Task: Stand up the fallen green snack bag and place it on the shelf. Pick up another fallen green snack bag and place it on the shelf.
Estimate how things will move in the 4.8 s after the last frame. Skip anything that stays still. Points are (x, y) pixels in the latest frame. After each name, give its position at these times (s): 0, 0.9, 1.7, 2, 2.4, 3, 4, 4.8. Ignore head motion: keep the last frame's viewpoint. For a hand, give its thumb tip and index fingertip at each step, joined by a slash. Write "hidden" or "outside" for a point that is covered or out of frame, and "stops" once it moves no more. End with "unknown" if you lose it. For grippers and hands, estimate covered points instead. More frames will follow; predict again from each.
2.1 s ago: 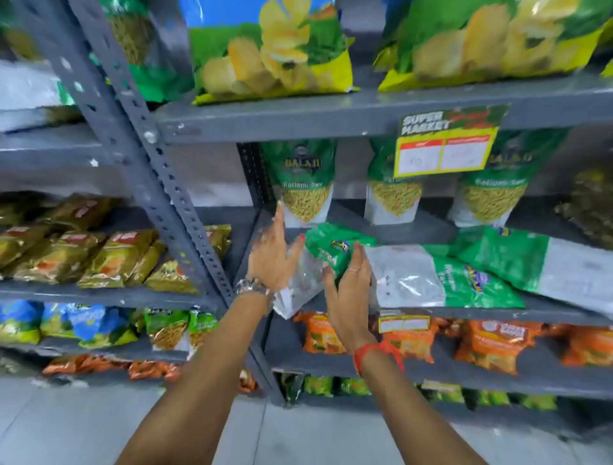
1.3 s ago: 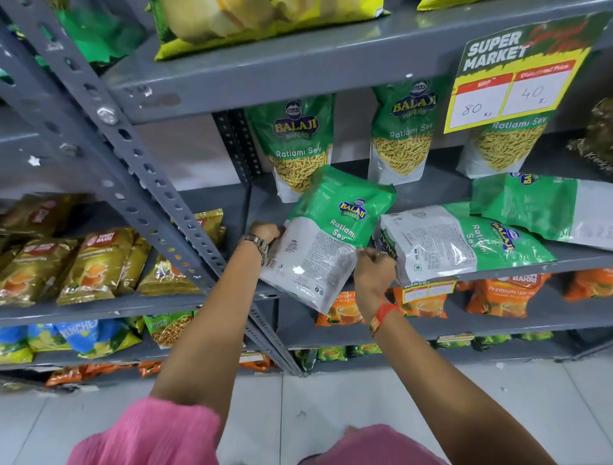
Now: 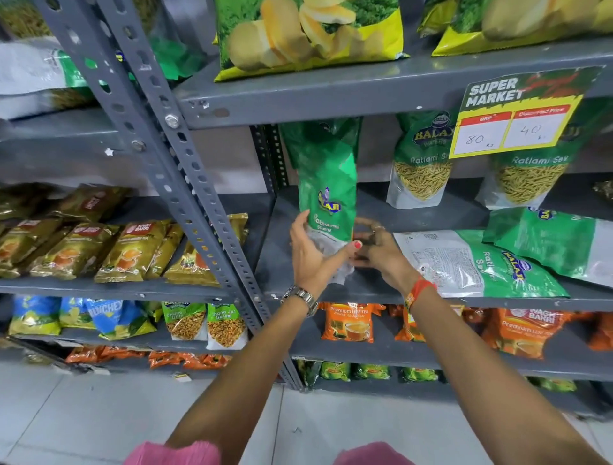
green Balaji snack bag: (326, 206) (314, 201) (317, 195) (317, 209) stops
green Balaji snack bag: (474, 266) (474, 266) (474, 266) (474, 266) (474, 266) (464, 267) (448, 232) (473, 191)
left hand: (357, 243)/(313, 214) (285, 203)/(303, 203) (288, 193)/(291, 197) (286, 208)/(283, 211) (296, 225)/(272, 227) (439, 228)/(430, 229) (398, 223)/(393, 230) (413, 198)/(410, 201)
right hand: (354, 249)/(355, 224) (350, 185)/(346, 179) (350, 188)/(343, 190) (353, 205)/(349, 204) (388, 224)/(392, 214) (494, 284)/(485, 296) (501, 229)/(495, 232) (526, 196)/(516, 193)

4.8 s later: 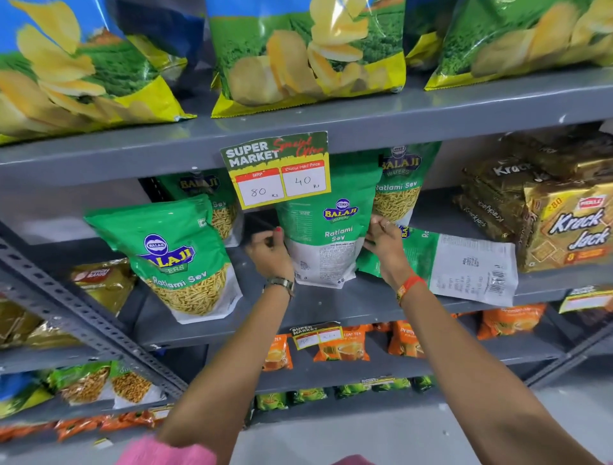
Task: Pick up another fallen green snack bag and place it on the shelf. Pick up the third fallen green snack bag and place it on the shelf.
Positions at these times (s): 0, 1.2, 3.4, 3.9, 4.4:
green Balaji snack bag: (328, 221) (305, 225) (302, 245) stops
green Balaji snack bag: (441, 264) (441, 264) (416, 261) (425, 203) (424, 210)
left hand: (279, 231)/(278, 234) (272, 231)/(267, 230) (400, 281)/(398, 282) (392, 205)/(395, 209) (423, 213)/(404, 216)
right hand: (373, 221)/(363, 219) (333, 224)/(333, 212) (451, 236)/(444, 236) (473, 226)/(462, 223) (476, 234)/(465, 234)

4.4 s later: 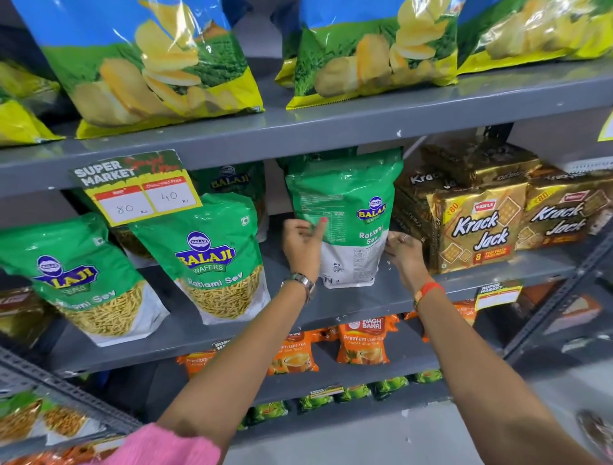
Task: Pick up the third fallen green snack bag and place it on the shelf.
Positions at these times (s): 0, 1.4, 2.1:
green Balaji snack bag: (347, 219) (334, 217) (343, 233)
left hand: (327, 221)/(311, 225) (303, 229)/(306, 223) (307, 243)/(308, 241)
right hand: (391, 239)/(380, 240) (354, 227)/(354, 216) (363, 247)/(359, 240)

